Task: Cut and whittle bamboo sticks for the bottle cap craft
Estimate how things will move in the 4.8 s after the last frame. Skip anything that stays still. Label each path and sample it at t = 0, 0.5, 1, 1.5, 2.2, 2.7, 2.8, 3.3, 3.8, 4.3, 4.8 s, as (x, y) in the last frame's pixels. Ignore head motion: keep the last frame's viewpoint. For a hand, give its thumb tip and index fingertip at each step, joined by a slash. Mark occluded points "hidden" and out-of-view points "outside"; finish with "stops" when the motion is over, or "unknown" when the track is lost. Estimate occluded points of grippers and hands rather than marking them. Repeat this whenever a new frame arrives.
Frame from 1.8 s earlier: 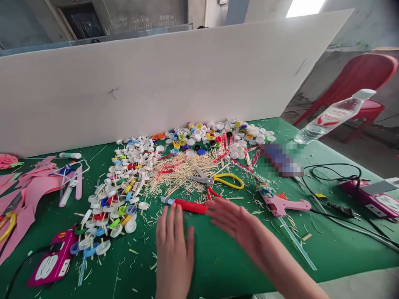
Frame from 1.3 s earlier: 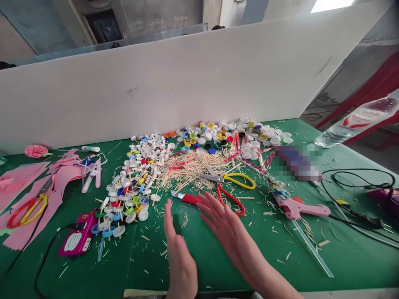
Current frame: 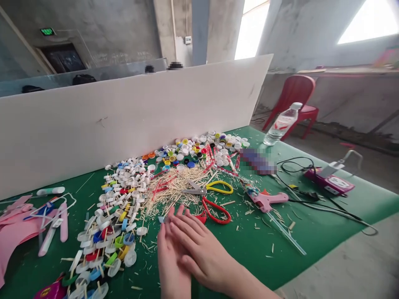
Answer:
red utility knife: (197, 218) (184, 221) (212, 203) (238, 197) (239, 196) (241, 196) (241, 195) (244, 194) (230, 202) (211, 227) (206, 235)
bamboo stick: hidden hidden hidden hidden hidden hidden hidden hidden (191, 170) (170, 212) (175, 223)
left hand: (160, 223)/(168, 206) (144, 221)/(145, 215) (167, 171)/(167, 171) (192, 176)/(193, 179) (199, 176)/(200, 178) (193, 173)/(193, 174) (192, 171)/(192, 172) (213, 177)/(212, 179) (193, 168)/(191, 164) (175, 201)/(179, 199) (177, 211)/(182, 211)
right hand: (180, 259)/(170, 221) (199, 226)/(187, 213) (219, 210)/(214, 200) (236, 202)/(235, 199) (237, 202)/(236, 197) (239, 200)/(238, 197) (239, 200)/(238, 197) (243, 199)/(241, 196) (232, 211)/(223, 197) (222, 237)/(204, 221) (210, 242)/(192, 229)

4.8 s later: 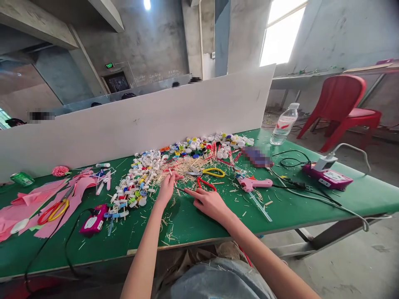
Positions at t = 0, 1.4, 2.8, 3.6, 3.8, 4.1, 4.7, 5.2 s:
red utility knife: (193, 193) (191, 194) (185, 189) (181, 189) stops
bamboo stick: (173, 181) (172, 182) (167, 177) stops
left hand: (175, 172)/(179, 176) (173, 174)/(181, 175) (167, 172)/(169, 180) stops
right hand: (196, 199)/(185, 189) (192, 200)/(184, 190) (184, 195)/(174, 187) (187, 193)/(173, 186) (189, 194)/(173, 187) stops

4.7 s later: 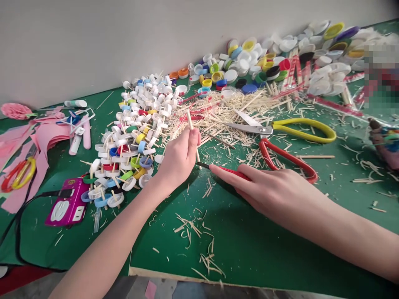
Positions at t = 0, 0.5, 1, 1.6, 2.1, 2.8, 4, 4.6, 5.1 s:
red utility knife: (234, 174) (231, 171) (235, 179) (236, 175) (242, 179) (237, 190) (243, 192) (239, 188) (243, 194)
bamboo stick: (194, 138) (194, 139) (194, 138) (199, 139) (208, 141) (204, 141) (209, 138) (203, 139) (214, 139)
left hand: (198, 132)/(200, 145) (199, 131)/(200, 145) (198, 132)/(201, 143) (205, 133)/(205, 147) (212, 135)/(211, 149) (209, 135)/(210, 148) (213, 135)/(213, 149) (208, 132)/(213, 143) (221, 140)/(224, 144)
right hand: (251, 183)/(215, 166) (253, 180)/(213, 163) (256, 190)/(216, 171) (254, 187)/(215, 170) (258, 191)/(219, 177) (264, 203)/(224, 189) (263, 202)/(219, 189) (248, 197)/(212, 186) (262, 204)/(222, 195)

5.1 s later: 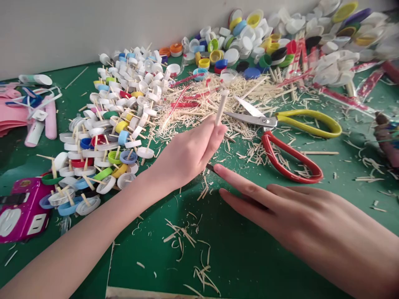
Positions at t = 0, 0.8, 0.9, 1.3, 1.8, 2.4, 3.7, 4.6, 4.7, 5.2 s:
red utility knife: (246, 196) (241, 176) (240, 177) (244, 174) (249, 174) (243, 172) hidden (247, 184) (247, 178) (243, 174)
bamboo stick: (216, 129) (209, 126) (206, 128) (212, 126) (214, 128) (203, 129) (219, 131) (211, 133) (209, 129) (212, 133)
left hand: (226, 130)/(227, 135) (220, 121)/(216, 135) (219, 121)/(215, 137) (224, 126)/(218, 141) (224, 127)/(224, 135) (215, 122)/(213, 135) (228, 133)/(232, 134) (222, 130)/(220, 138) stops
right hand: (267, 207)/(220, 196) (256, 187)/(230, 164) (251, 188)/(229, 162) (250, 187)/(236, 164) (249, 187)/(248, 176) (236, 180)/(257, 183) unknown

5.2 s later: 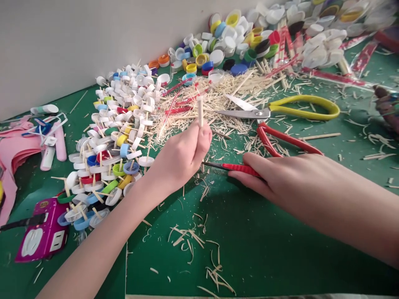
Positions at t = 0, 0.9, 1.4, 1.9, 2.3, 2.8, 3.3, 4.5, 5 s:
red utility knife: (240, 169) (238, 170) (235, 171) (231, 173) (232, 173) (241, 175) (239, 175) (242, 176) (234, 171)
left hand: (209, 130)/(210, 139) (207, 128)/(205, 146) (210, 130)/(207, 148) (205, 131)/(203, 148) (206, 132)/(202, 149) (207, 133)/(206, 150) (212, 130)/(209, 147) (205, 124)/(204, 143) (213, 132)/(211, 146)
right hand: (237, 178)/(255, 177) (236, 174)/(251, 176) (237, 174)/(254, 178) (235, 178)/(254, 181) (237, 177)/(256, 182) (250, 184)/(246, 180) (244, 174)/(265, 193) (249, 171)/(260, 190) (236, 177)/(251, 178)

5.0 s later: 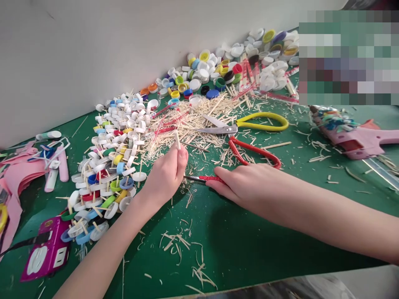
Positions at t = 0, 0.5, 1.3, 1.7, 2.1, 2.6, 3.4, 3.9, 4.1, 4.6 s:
red utility knife: (211, 179) (218, 184) (212, 178) (211, 179) (211, 183) (216, 181) (212, 185) (214, 182) (211, 184) (217, 184)
bamboo stick: (180, 154) (182, 160) (178, 153) (178, 155) (181, 156) (172, 162) (177, 177) (172, 169) (177, 172) (177, 176)
left hand: (185, 151)/(188, 161) (188, 156)/(191, 162) (183, 148)/(186, 156) (183, 151)/(187, 155) (186, 153)/(187, 164) (162, 135)/(181, 151) (171, 140)/(191, 164) (163, 124)/(169, 157) (167, 124)/(170, 157) (164, 125)/(169, 161)
right hand: (210, 184)/(226, 184) (228, 186)/(224, 185) (209, 183)/(223, 180) (212, 184)/(224, 184) (210, 186)/(227, 186) (215, 188)/(232, 188) (210, 187)/(226, 183) (211, 185)/(229, 184) (209, 187)/(225, 186) (217, 188)/(235, 190)

